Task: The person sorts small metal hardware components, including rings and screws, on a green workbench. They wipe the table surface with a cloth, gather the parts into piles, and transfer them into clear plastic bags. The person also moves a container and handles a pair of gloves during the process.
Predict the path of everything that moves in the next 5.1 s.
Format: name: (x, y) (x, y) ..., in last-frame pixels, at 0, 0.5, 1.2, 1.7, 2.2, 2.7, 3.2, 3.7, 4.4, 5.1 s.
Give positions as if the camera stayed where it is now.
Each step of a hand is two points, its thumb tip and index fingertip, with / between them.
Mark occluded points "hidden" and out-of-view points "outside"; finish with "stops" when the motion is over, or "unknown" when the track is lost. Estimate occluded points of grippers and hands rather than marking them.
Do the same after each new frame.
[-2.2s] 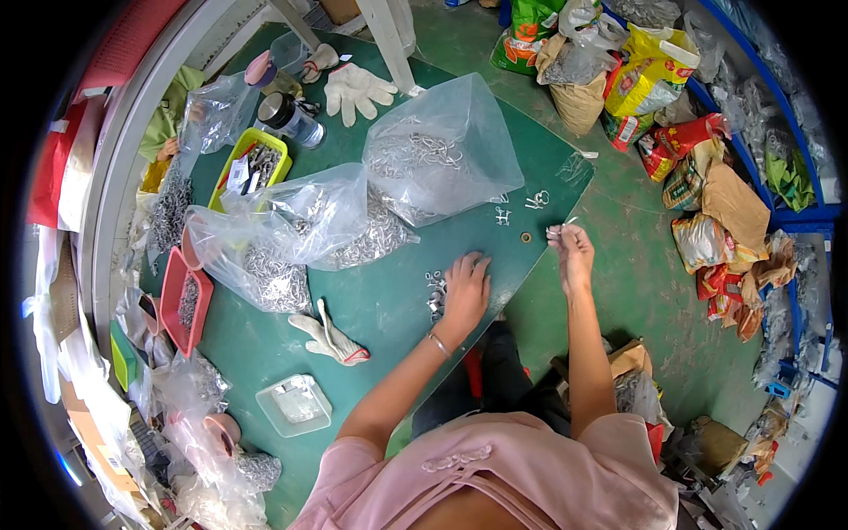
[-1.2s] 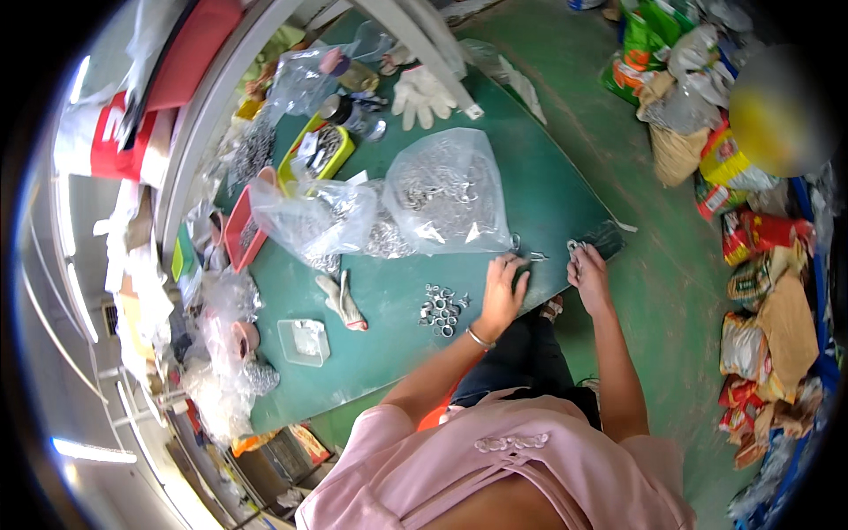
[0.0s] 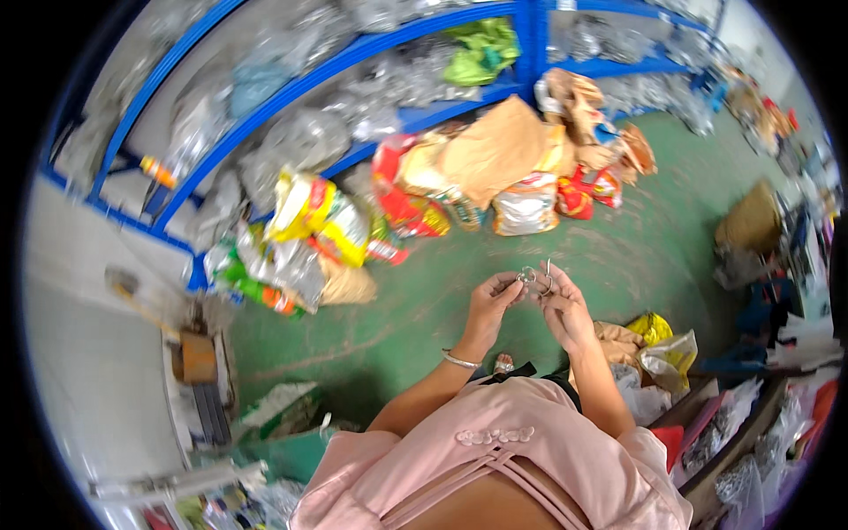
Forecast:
small bunch of metal rings and pins: (535, 280) (657, 176) (764, 201) (800, 258) (812, 299) (809, 305) (809, 306) (817, 295) (817, 295) hidden
left hand: (518, 284)/(521, 278) (645, 185)/(645, 184) (754, 204)/(754, 206) (763, 211)/(762, 215) (725, 190)/(720, 191) (738, 194)/(734, 195) (742, 202)/(738, 203) (742, 199)/(739, 199) (769, 211)/(764, 214) (785, 263)/(785, 265)
right hand: (546, 303)/(541, 264) (658, 184)/(656, 178) (758, 210)/(759, 211) (796, 266)/(796, 268) (809, 305)/(808, 308) (806, 309)/(806, 311) (805, 313)/(805, 313) (807, 315)/(807, 316) (757, 235)/(757, 246) (725, 231)/(720, 243)

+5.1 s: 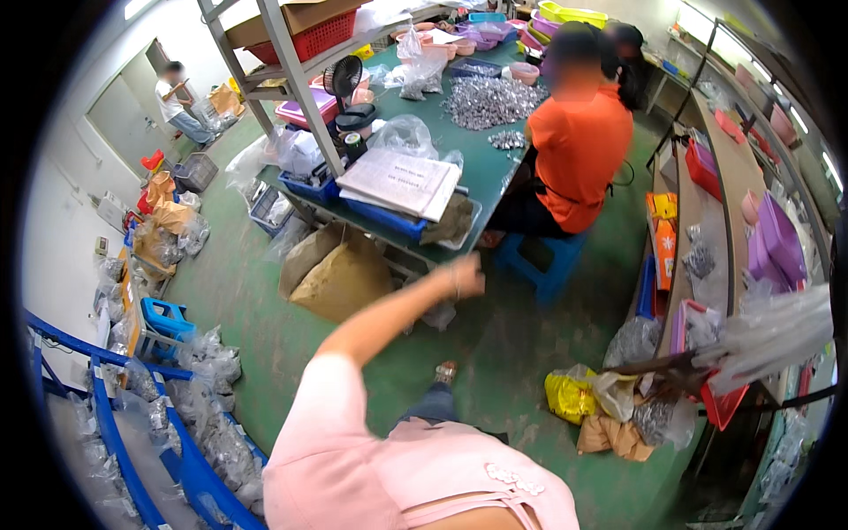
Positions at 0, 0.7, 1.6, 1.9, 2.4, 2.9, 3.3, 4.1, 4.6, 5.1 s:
left hand: (477, 281)/(473, 275) (509, 210)/(503, 201) (604, 527)/(605, 520) (646, 516)/(643, 508) (703, 502)/(702, 496) (727, 474)/(725, 469) (758, 420)/(756, 414) (792, 390)/(794, 385) unknown
right hand: (534, 453)/(543, 445) (558, 479)/(564, 476) outside outside outside (730, 505)/(728, 504) (766, 450)/(764, 449) unknown

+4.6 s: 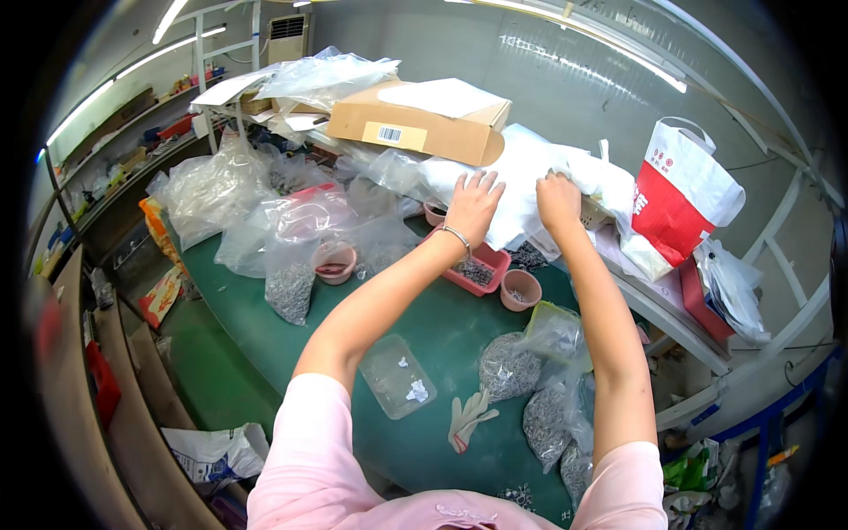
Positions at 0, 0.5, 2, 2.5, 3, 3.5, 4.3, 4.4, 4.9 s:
clear plastic bag: hidden hidden hidden hidden (507, 209) (491, 212) (482, 317) (481, 348) (454, 465)
left hand: (490, 201)/(501, 182) (496, 194)/(501, 187) (496, 183)/(490, 181) (493, 200)/(491, 188) (479, 214)/(484, 204) (467, 233)/(476, 225) (415, 315)/(442, 287) (431, 375)/(460, 332) (432, 472)/(437, 456)
right hand: (545, 194)/(544, 190) (547, 183)/(548, 177) (519, 172)/(525, 160) (534, 209)/(538, 201) (528, 202)/(535, 199) (507, 221)/(515, 201) (541, 292)/(529, 296) (523, 331)/(511, 335) (494, 468)/(484, 473)

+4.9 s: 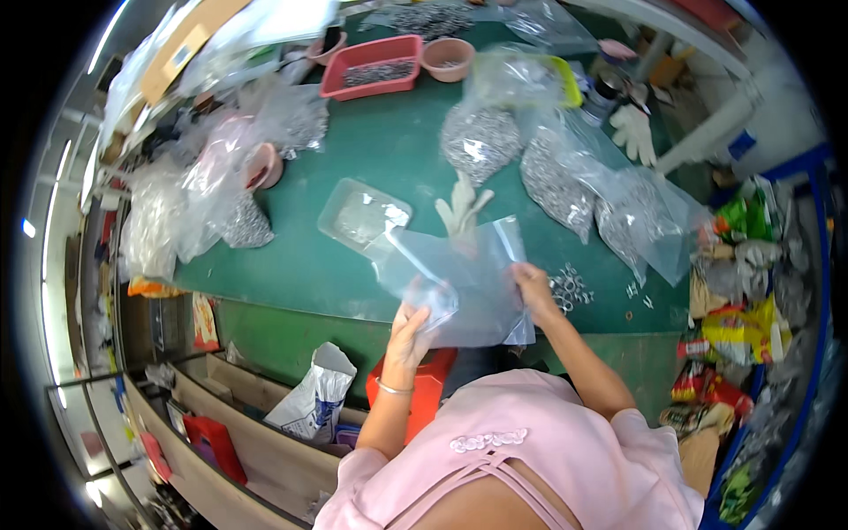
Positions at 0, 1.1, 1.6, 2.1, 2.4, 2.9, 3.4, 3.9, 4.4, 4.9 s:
clear plastic bag: (461, 281) (466, 327) (448, 299) (448, 284) (452, 280) (455, 277) (457, 276) (464, 272) (481, 291) (401, 279)
handful of silver metal rings: (570, 290) (570, 290) (570, 290) (557, 283) (560, 281) (569, 277) (580, 284) (571, 270) (457, 280) (415, 279)
small shiny metal sleeve: hidden hidden hidden (543, 275) (535, 274) (516, 270) (492, 267) hidden hidden hidden
left hand: (428, 305)/(430, 281) (489, 372)/(462, 382) (403, 311)/(399, 333) (431, 295)/(427, 314) (434, 289)/(431, 311) (439, 284)/(433, 307) (439, 281)/(434, 305) (453, 271)/(447, 291) (437, 281)/(438, 309) (332, 257)/(345, 284)
right hand: (517, 262)/(509, 273) (486, 359)/(488, 365) (538, 335)/(553, 311) (549, 302)/(558, 280) (560, 290)/(561, 280) (567, 285)/(569, 275) (578, 276)/(579, 269) (583, 254)/(577, 246) (446, 280)/(442, 265) (539, 294)/(566, 252)

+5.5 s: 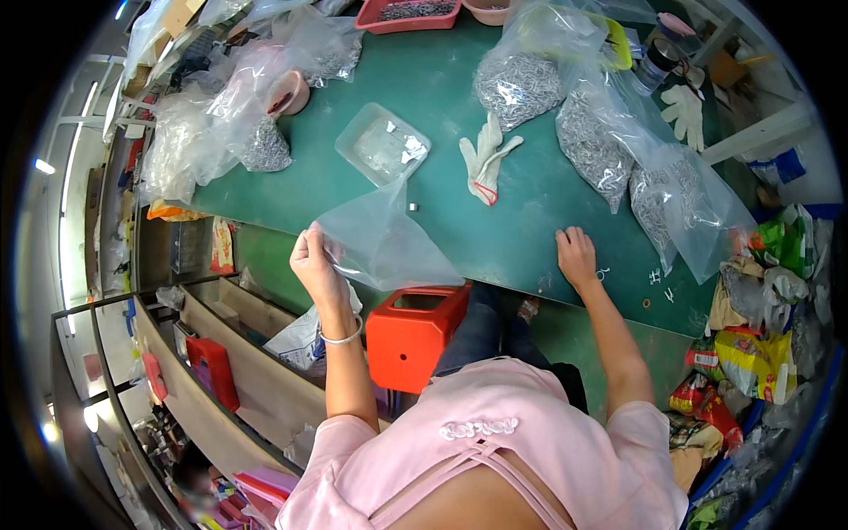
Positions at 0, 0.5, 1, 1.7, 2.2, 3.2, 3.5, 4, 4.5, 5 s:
clear plastic bag: (383, 242) (455, 244) (515, 250) (483, 245) (474, 241) (471, 246) (457, 243) (436, 211) (417, 187) (413, 219)
handful of silver metal rings: (436, 231) (457, 247) (466, 240) (480, 231) hidden hidden hidden hidden hidden hidden
small handful of silver metal rings: (570, 244) (600, 246) (501, 246) hidden hidden hidden hidden hidden hidden hidden
few small silver metal pieces: hidden hidden hidden (564, 224) (606, 215) (539, 191) (429, 158) (254, 95) (248, 95) (528, 111)
left hand: (314, 223)/(324, 248) (383, 217)/(387, 241) (483, 230)/(470, 262) (427, 221)/(423, 252) (415, 226)/(415, 254) (434, 238)/(435, 262) (438, 243)/(441, 265) (438, 227)/(437, 244) (410, 215)/(409, 234) (391, 180)/(398, 190)
right hand: (561, 241)/(561, 236) (599, 221)/(596, 223) (480, 239)/(487, 232) (557, 225)/(563, 217) (612, 207)/(605, 191) (535, 173)/(526, 174) (423, 147)/(417, 150) (257, 91)/(258, 91) (246, 92)/(246, 94) (527, 106)/(522, 105)

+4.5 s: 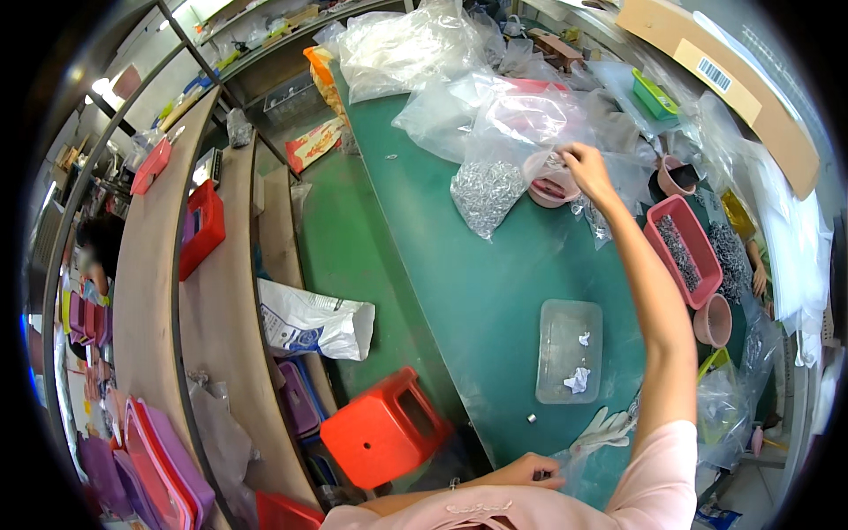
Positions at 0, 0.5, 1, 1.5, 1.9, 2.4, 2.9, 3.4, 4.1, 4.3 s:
clear plastic bag: (587, 470) (570, 499) (537, 511) (452, 516) (488, 508) (485, 516) (498, 522) (501, 517) (497, 516) (494, 513)
few small silver metal pieces: (558, 155) (667, 482) hidden hidden hidden hidden hidden hidden hidden hidden
left hand: (564, 483)/(543, 482) (587, 458)/(582, 468) (510, 488)/(497, 504) (440, 493)/(434, 503) (472, 496)/(462, 503) (488, 507)/(486, 499) (492, 506)/(488, 505) (494, 509)/(487, 508) (487, 511)/(480, 511) (485, 508)/(478, 508)
right hand: (563, 153)/(555, 149) (670, 481)/(669, 473) (552, 521)/(579, 526) (549, 505)/(574, 501) (535, 515)/(548, 511) (504, 520)/(497, 520) outside (556, 502)/(572, 501) (559, 510)/(566, 508) (568, 512)/(569, 509)

